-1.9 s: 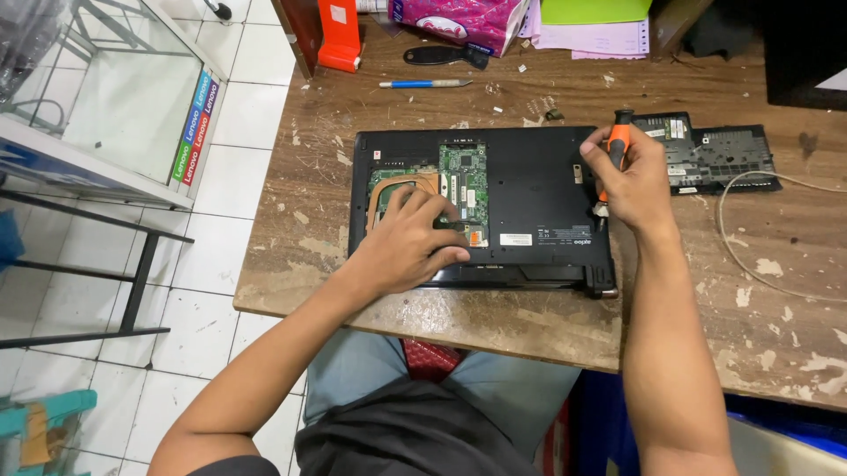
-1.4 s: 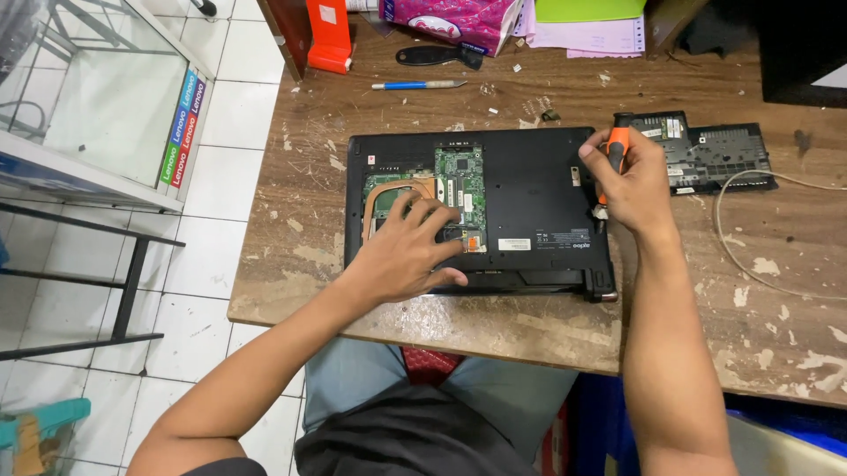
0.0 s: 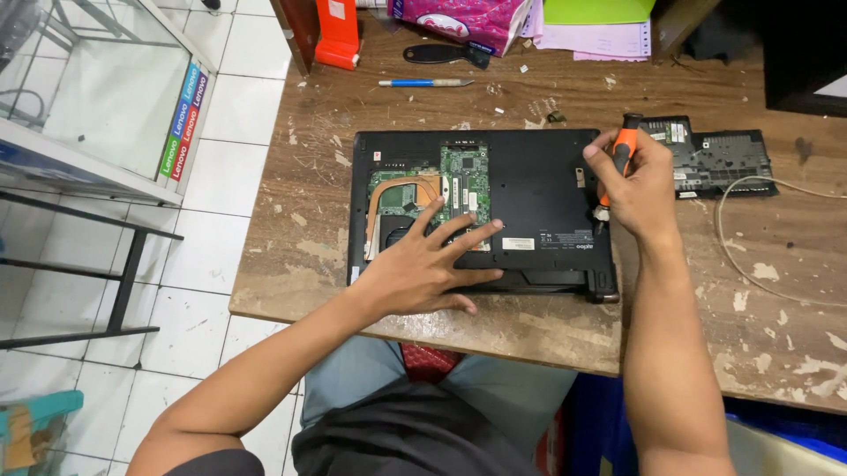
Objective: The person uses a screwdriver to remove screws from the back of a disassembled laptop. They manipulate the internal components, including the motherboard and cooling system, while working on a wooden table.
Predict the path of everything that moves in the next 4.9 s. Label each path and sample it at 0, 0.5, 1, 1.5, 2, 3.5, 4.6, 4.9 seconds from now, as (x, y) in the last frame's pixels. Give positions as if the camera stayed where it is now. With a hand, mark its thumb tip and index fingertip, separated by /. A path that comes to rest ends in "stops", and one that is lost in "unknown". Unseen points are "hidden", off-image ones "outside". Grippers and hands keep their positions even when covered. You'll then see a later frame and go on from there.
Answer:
orange-handled screwdriver: (617, 168) (610, 170) (603, 170) (607, 165) (606, 165) (601, 151) (463, 158) (461, 159)
black laptop with exposed motherboard: (482, 213) (482, 213) (482, 213) (481, 206) (481, 193) (466, 209) (474, 205) (474, 205)
left hand: (479, 315)/(495, 278) (481, 316)/(494, 283) (471, 314)/(496, 280) (456, 285)/(491, 274) (446, 264)/(483, 258) (438, 201)/(440, 196) (415, 197)/(420, 185) (416, 198)/(422, 186)
right hand: (589, 151)/(593, 147) (584, 153)/(589, 148) (578, 154)/(583, 156) (582, 150)/(585, 158) (579, 152)/(583, 161) (576, 147)/(601, 127) (449, 168)/(473, 108) (445, 172)/(467, 116)

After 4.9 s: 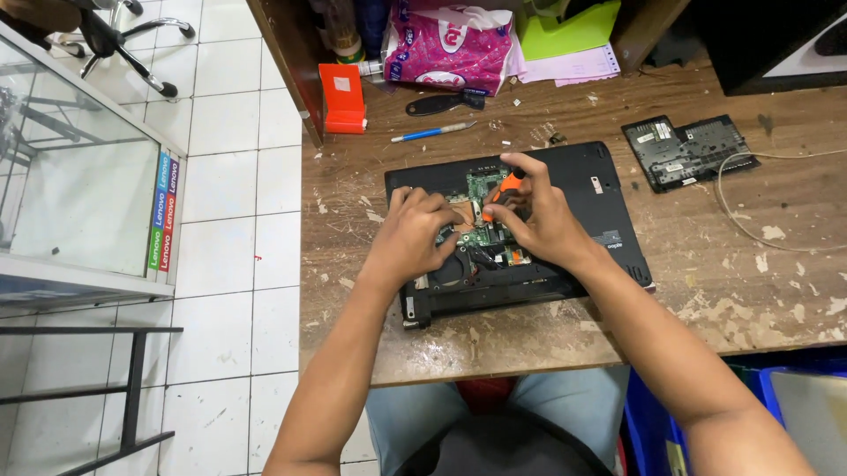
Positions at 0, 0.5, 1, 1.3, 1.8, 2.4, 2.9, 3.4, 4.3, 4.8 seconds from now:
orange-handled screwdriver: (500, 194) (486, 203) (486, 213) (487, 212) (482, 211) (482, 215) (489, 209) (487, 212) (491, 210) (482, 213)
left hand: (455, 238)/(457, 226) (455, 240)/(454, 231) (454, 220)/(456, 210) (455, 219)/(457, 210) (454, 220)/(456, 213) (454, 219)/(454, 213) (454, 221)/(454, 213) (456, 220)/(458, 212) (444, 225)/(459, 225) (454, 234)/(456, 230)
right hand: (485, 209)/(499, 156) (481, 218)/(480, 178) (491, 220)/(493, 214) (486, 215)/(493, 202) (490, 219)/(486, 215) (471, 231)/(477, 196) (483, 212)/(499, 196) (486, 216)/(493, 209) (490, 217)/(491, 204) (495, 218)/(486, 206)

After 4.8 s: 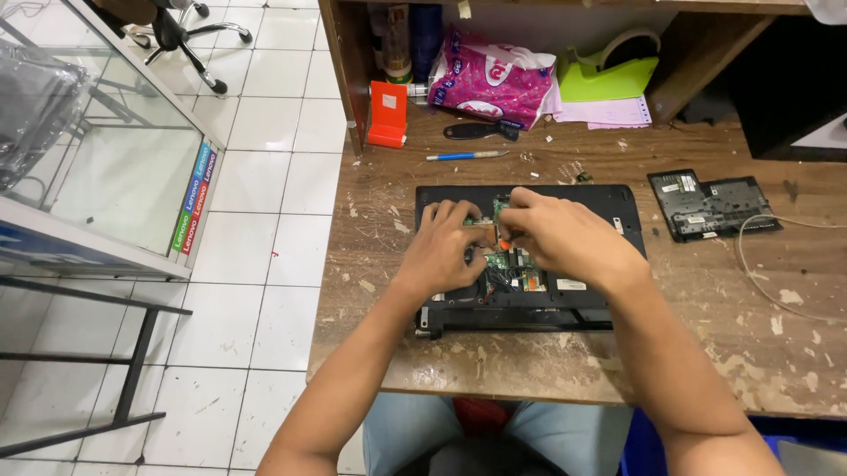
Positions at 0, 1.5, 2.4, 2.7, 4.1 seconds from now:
orange-handled screwdriver: (507, 238) (512, 236) (525, 199) (531, 184) (506, 202)
left hand: (476, 255)/(478, 251) (489, 260)/(484, 246) (491, 229)/(485, 226) (471, 215)/(468, 212) (478, 227)/(463, 172)
right hand: (519, 243)/(511, 231) (517, 233)/(519, 220) (520, 203)/(539, 193) (527, 188)/(533, 165) (500, 203)/(507, 181)

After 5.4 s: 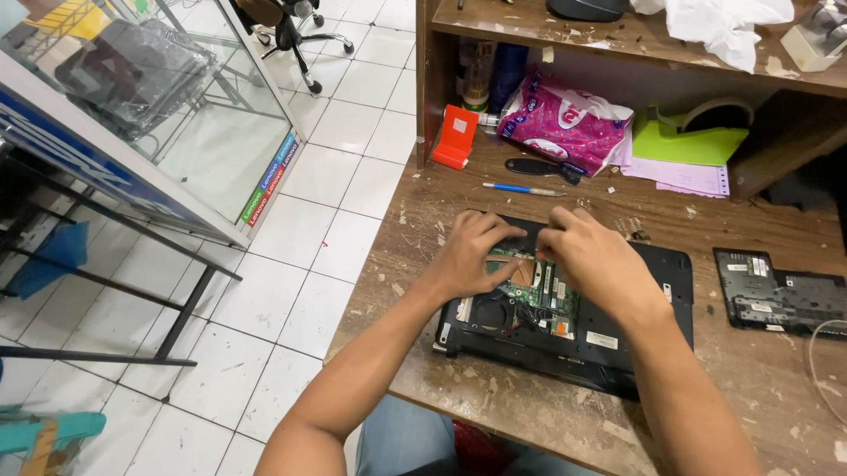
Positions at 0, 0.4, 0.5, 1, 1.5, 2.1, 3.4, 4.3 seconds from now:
orange-handled screwdriver: (544, 247) (550, 248) (546, 247) (547, 247) (555, 245) (557, 246) (548, 246) (574, 223)
right hand: (553, 256)/(549, 247) (555, 249)/(566, 245) (559, 257)/(553, 248) (558, 256)/(550, 235) (554, 255)/(555, 221) (558, 249)/(573, 244) (557, 255)/(552, 243) (566, 223)/(577, 215)

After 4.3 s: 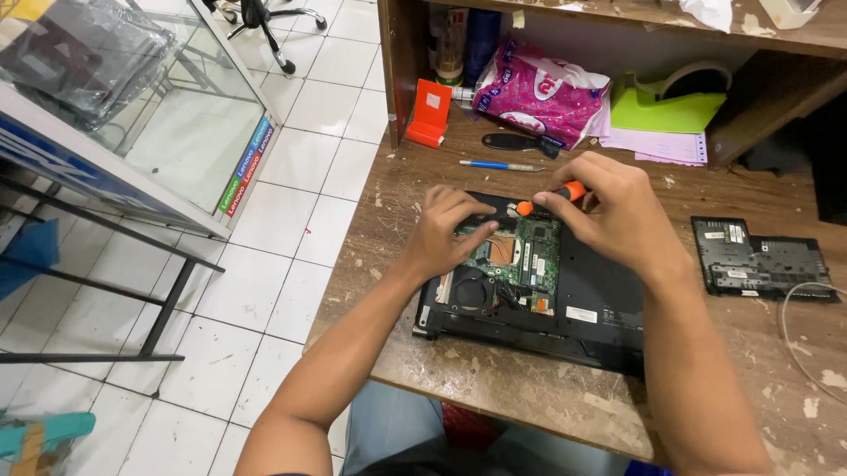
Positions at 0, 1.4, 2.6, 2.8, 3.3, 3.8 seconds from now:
orange-handled screwdriver: (549, 198) (540, 206) (505, 235) (505, 235) (498, 248) (505, 247)
left hand: (497, 225)/(497, 214) (463, 208)/(460, 206) stops
right hand: (542, 199)/(552, 190) (536, 211)/(537, 185) (499, 235)/(506, 225) (499, 235)/(504, 225) (499, 246)/(501, 240) (506, 242)/(531, 238)

